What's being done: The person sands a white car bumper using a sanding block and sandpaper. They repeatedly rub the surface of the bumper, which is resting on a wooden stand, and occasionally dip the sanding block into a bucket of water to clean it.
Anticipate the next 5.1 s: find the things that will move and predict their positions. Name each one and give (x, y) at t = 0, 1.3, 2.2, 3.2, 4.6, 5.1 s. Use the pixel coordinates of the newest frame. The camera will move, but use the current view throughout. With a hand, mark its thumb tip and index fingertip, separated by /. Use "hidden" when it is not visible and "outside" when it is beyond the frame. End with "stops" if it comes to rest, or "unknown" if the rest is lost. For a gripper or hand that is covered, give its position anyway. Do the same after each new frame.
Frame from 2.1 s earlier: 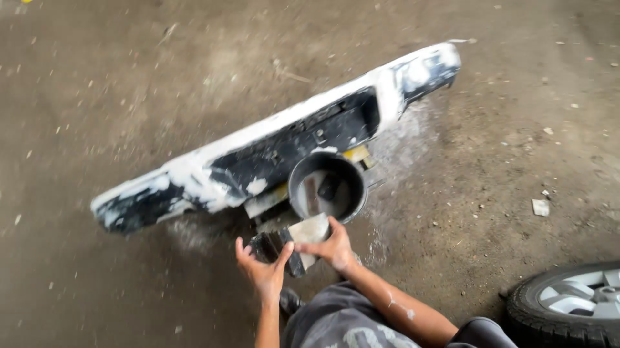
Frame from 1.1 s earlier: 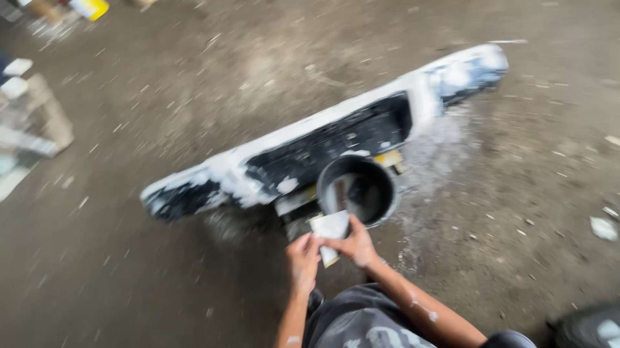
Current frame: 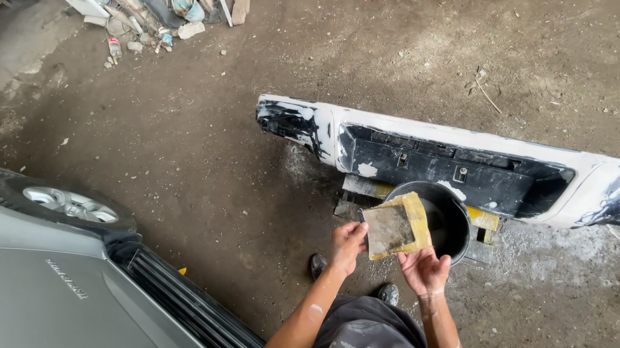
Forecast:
sanding block wrapped in yellow-backed sandpaper: (395, 227) (411, 218) (430, 226) (435, 216) (428, 220) (429, 219)
left hand: (366, 225)/(370, 227) (388, 222)/(385, 221) (405, 225)/(404, 229) (406, 254)/(398, 258) (445, 161)/(438, 142) (366, 132)/(357, 116)
right hand: (434, 258)/(407, 225) (385, 225)/(398, 215) (410, 226)/(425, 220) (420, 218)/(435, 218) (410, 219)/(424, 221) (412, 219)/(427, 218)

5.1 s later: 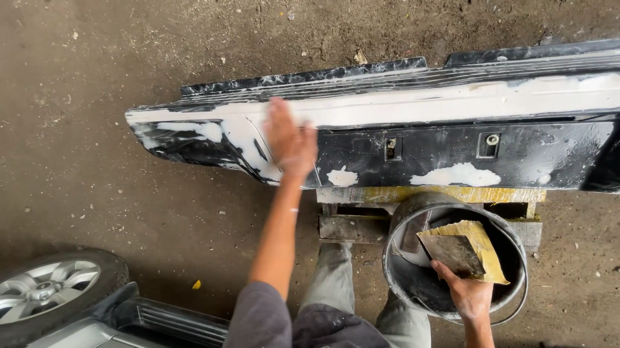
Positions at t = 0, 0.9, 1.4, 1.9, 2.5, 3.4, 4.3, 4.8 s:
sanding block wrapped in yellow-backed sandpaper: (461, 252) (502, 250) (526, 247) (444, 236) (487, 112) (303, 100) (293, 91) (330, 93)
left hand: (312, 120)/(283, 98) (420, 241)/(414, 235) (471, 160)/(486, 169) (342, 109)/(306, 100) (341, 124)/(316, 99) (215, 132)/(193, 125) (206, 138)/(185, 133) (208, 137)/(186, 133)
right hand: (435, 263)/(456, 246) (472, 263)/(488, 246) (493, 260)/(506, 244) (435, 263)/(451, 235) (458, 146)/(478, 109) (316, 123)/(316, 108) (299, 118)/(303, 105) (326, 117)/(328, 100)

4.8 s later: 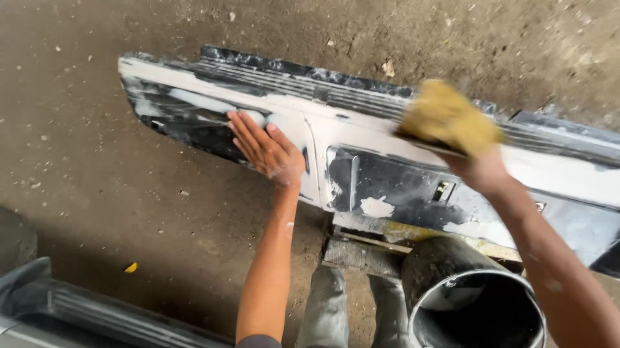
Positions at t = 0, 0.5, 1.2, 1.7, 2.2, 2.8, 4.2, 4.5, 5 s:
sanding block wrapped in yellow-backed sandpaper: (447, 121) (487, 135) (401, 132) (386, 131) (395, 100) (462, 119) (468, 124) (351, 94) (593, 216)
left hand: (268, 125)/(239, 110) (268, 119)/(238, 106) (267, 125)/(235, 116) (271, 127)/(239, 118) (274, 125)/(241, 116) (276, 127)/(244, 118) (279, 133)/(247, 123) (278, 133)/(245, 122) (339, 133)/(295, 109)
right hand: (430, 146)/(439, 128) (463, 158)/(462, 142) (404, 162)/(413, 134) (393, 150)/(398, 126) (403, 138)/(411, 110) (432, 152)/(437, 119) (434, 156)/(432, 117) (352, 134)/(358, 105) (564, 237)/(579, 229)

